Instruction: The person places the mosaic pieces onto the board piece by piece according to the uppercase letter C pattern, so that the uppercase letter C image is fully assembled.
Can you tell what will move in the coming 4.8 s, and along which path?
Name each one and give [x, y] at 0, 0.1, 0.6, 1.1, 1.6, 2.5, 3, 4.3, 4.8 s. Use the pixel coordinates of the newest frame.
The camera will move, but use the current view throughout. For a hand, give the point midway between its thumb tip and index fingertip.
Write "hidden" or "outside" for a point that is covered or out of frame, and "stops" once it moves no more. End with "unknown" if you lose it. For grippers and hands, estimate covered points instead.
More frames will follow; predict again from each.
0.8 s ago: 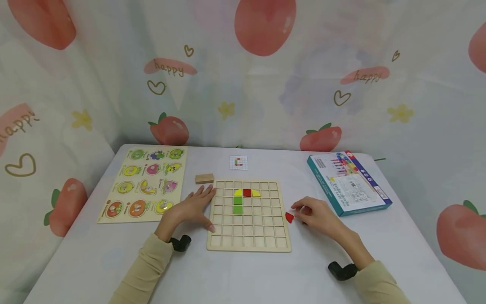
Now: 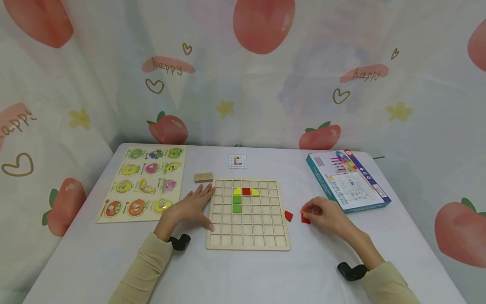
red quarter-circle mosaic piece: [305, 219] [305, 220] [304, 217] [299, 220] [291, 214] [259, 209] [247, 214] [237, 217] [238, 218]
right hand: [312, 212] [311, 216] [309, 218] [303, 221] [296, 213] [267, 209] [254, 212] [247, 217] [248, 216]

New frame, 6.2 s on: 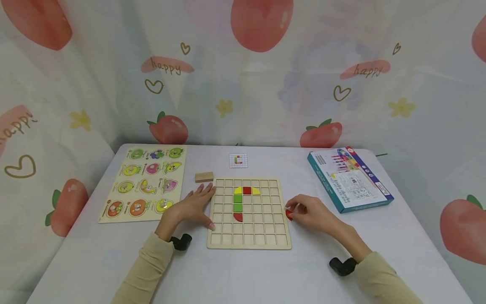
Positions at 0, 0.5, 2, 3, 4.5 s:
orange square mosaic piece: [305, 206] [305, 205] [293, 211] [262, 211] [248, 218]
right hand: [297, 211] [310, 204] [301, 207] [272, 211] [264, 216]

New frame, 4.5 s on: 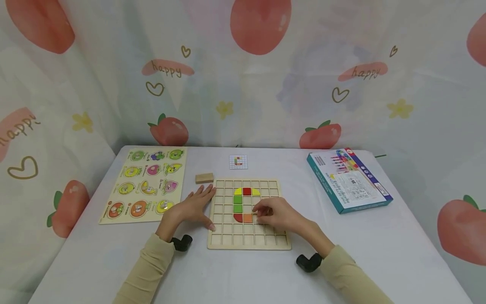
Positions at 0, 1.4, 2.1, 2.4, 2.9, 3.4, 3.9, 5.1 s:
red quarter-circle mosaic piece: hidden [290, 214] [289, 215] [290, 214] [284, 210] [270, 214] [258, 218] [257, 218]
right hand: [264, 216] [297, 214] [298, 215] [297, 214] [290, 210] [278, 211] [267, 216] [274, 197]

